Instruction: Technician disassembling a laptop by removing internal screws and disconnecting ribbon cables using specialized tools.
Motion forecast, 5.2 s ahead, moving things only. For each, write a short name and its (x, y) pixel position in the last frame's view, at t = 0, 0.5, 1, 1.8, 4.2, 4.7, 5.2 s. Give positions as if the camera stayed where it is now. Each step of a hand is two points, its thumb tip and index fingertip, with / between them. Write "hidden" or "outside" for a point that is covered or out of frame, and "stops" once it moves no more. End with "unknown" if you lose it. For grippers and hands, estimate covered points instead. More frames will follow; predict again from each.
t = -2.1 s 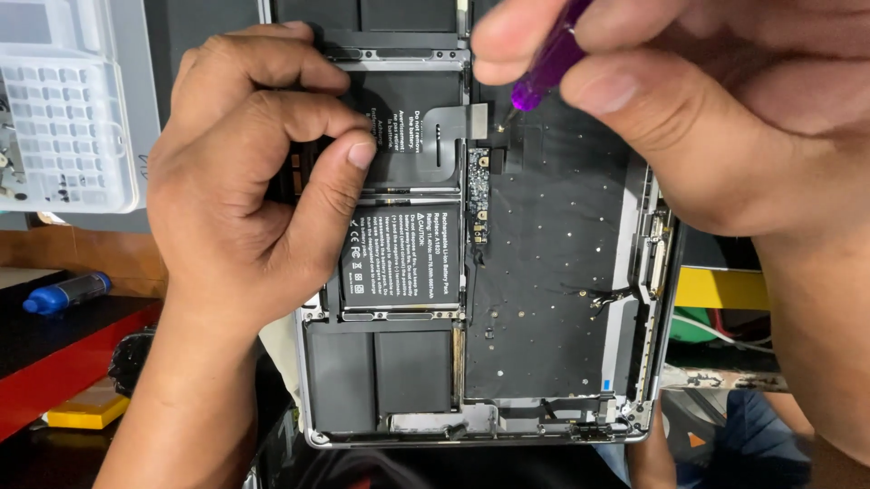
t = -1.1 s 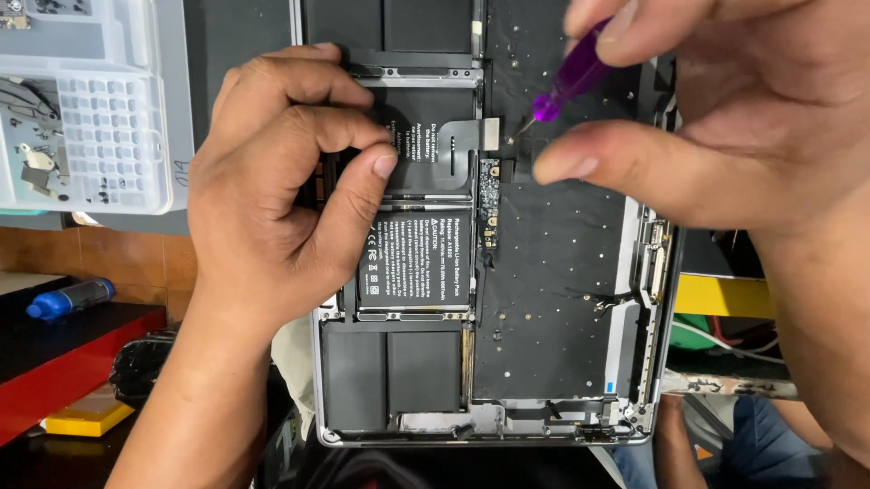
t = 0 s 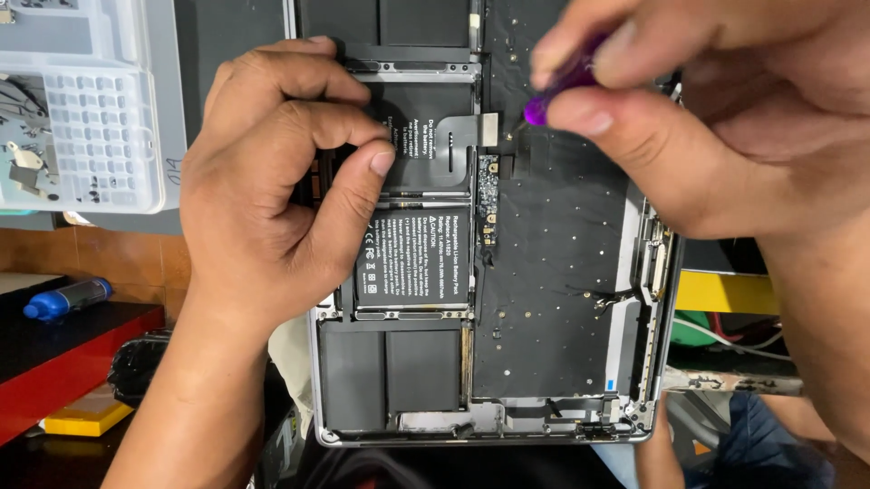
purple-handled screwdriver: (565, 82) (552, 82) (561, 85) (546, 56) hidden hidden hidden
short black ribbon cable: (508, 155) (508, 155) (508, 155) (508, 155) (508, 155) (508, 155) (511, 175)
left hand: (379, 143)/(375, 136) (381, 142)/(377, 136) (379, 142)/(375, 136) (417, 133)/(409, 129) unknown
right hand: (530, 157)/(617, 58) (545, 147)/(643, 85) (512, 127)/(596, 61) (503, 109)/(576, 33) unknown

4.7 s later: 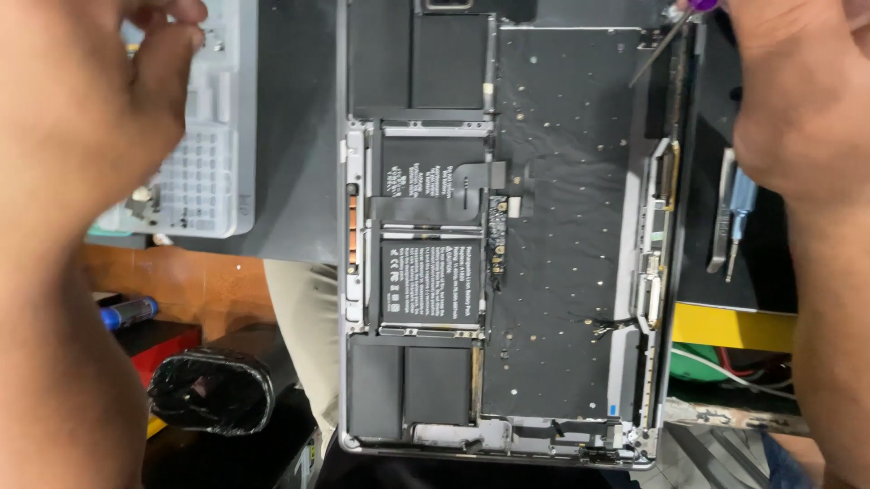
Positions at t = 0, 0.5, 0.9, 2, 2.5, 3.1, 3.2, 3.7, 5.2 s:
short black ribbon cable: (515, 196) (518, 210) (526, 211) (526, 211) hidden hidden hidden (556, 198) (537, 202)
left hand: (186, 29)/(192, 36) (486, 254)/(519, 196) (462, 291)/(535, 249) (516, 189)/(537, 151) (509, 177)/(509, 204) (496, 184)/(509, 183) (507, 178)/(511, 180) (553, 187)/(534, 197) (419, 183)/(412, 191)

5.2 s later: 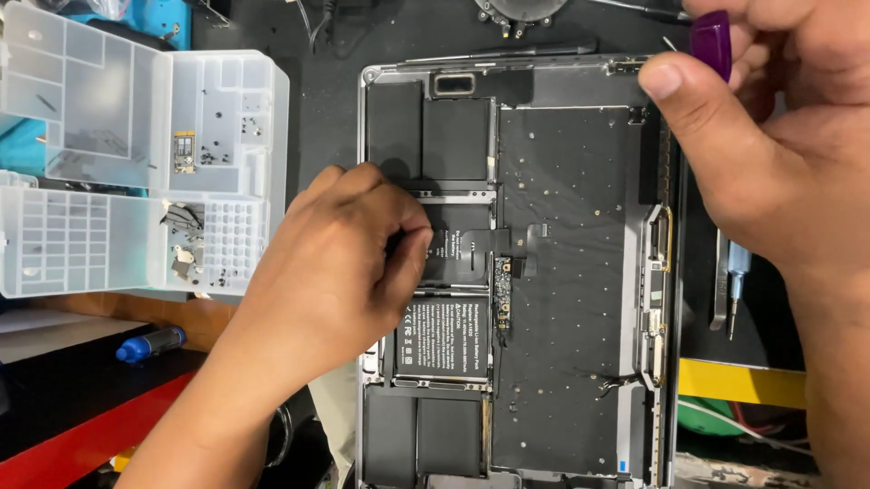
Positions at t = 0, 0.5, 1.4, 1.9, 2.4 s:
purple-handled screwdriver: (710, 43) (704, 50) (699, 60) (702, 60) hidden
left hand: (422, 238)/(417, 244) (424, 229)/(411, 228) (497, 215)/(518, 244) (509, 217)/(550, 236) (491, 219)/(490, 230)
right hand: (653, 69)/(692, 34) (648, 67)/(702, 88) (648, 70)/(721, 102) (655, 72)/(720, 98) (686, 48)/(704, 16)

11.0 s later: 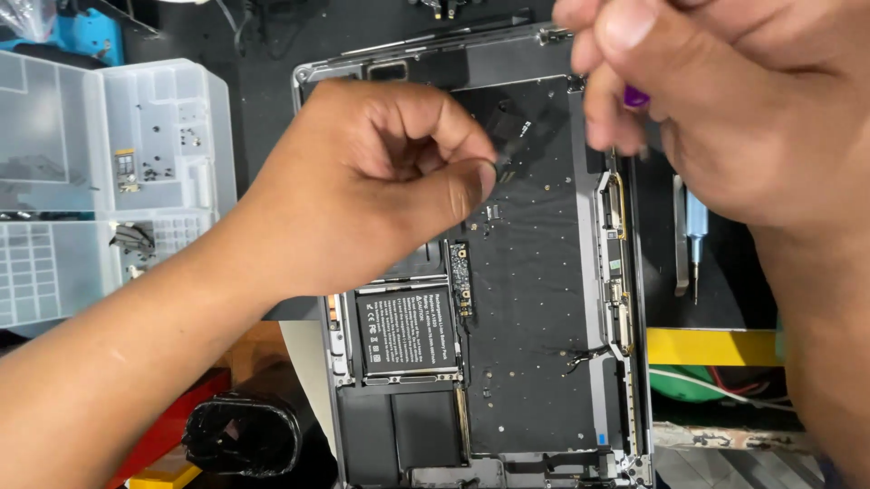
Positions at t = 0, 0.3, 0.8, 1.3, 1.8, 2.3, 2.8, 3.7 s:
purple-handled screwdriver: hidden (616, 122) (637, 103) (634, 80) (641, 70) (641, 63) (652, 61) (640, 66)
short black ribbon cable: (508, 147) (519, 184) (452, 188) (145, 137) (138, 113) (138, 118) (141, 120) (136, 144)
left hand: (492, 176)/(488, 191) (509, 217)/(510, 224) (438, 185)/(445, 182) (74, 127)/(61, 160) (74, 158)/(78, 170) (100, 151)/(90, 167) (104, 136)/(78, 161) (94, 133)/(68, 170)

